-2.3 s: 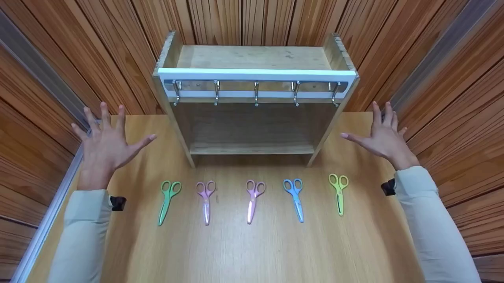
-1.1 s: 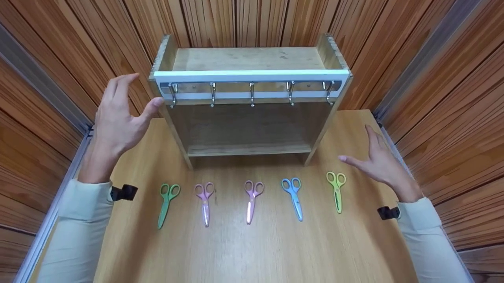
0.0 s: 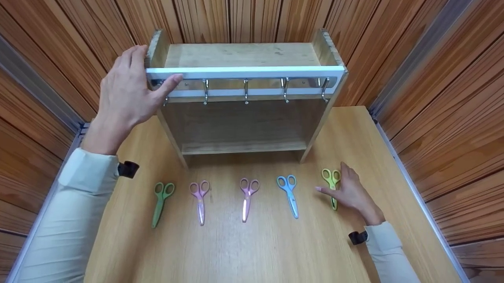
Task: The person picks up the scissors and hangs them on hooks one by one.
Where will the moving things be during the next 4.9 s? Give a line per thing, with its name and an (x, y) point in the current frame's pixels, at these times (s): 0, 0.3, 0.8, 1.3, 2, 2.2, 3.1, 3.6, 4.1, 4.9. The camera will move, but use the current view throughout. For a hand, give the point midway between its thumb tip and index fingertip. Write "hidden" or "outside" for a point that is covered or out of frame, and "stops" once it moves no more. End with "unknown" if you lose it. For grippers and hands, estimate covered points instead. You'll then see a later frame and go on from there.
yellow scissors: (332, 186) (332, 186) (332, 186) (332, 184) (331, 179) (334, 176) (325, 162) (322, 159) (321, 150) (323, 131)
left hand: (166, 63) (168, 60) (178, 60) unknown
right hand: (334, 176) (335, 178) (336, 179) (337, 182) (336, 185) (339, 183) (324, 164) (320, 158) (317, 151) (318, 131)

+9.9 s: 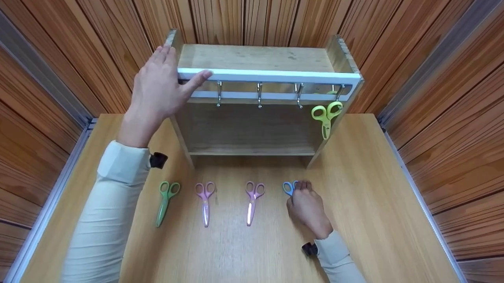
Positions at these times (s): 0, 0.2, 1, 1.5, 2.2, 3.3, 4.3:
blue scissors: (293, 194) (292, 193) (295, 189) (290, 183) (290, 170) (293, 145) (296, 121)
right hand: (300, 192) (300, 192) (299, 198) (290, 187) (287, 174) (286, 144) (287, 118)

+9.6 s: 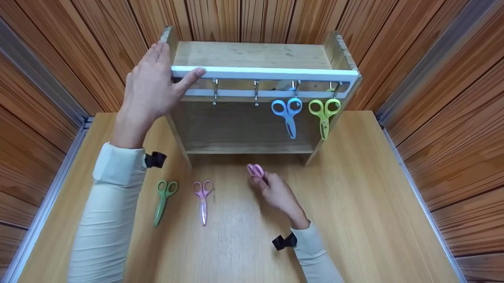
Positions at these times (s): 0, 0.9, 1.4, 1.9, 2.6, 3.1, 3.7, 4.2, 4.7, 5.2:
pink scissors: (259, 177) (255, 159) (255, 147) (255, 134) (253, 120) stops
right hand: (258, 180) (251, 160) (248, 148) (249, 133) (245, 121) (248, 119) (253, 121) (268, 128) (303, 113) (333, 76)

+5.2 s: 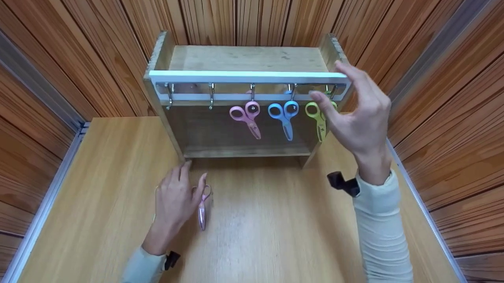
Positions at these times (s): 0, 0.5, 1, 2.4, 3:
pink scissors: (202, 204) (202, 204) (202, 204) (198, 195) (199, 182)
left hand: (202, 170) (201, 185) (205, 199) (198, 198) (205, 184)
right hand: (328, 79) (335, 63) (329, 56) (323, 61) (323, 61)

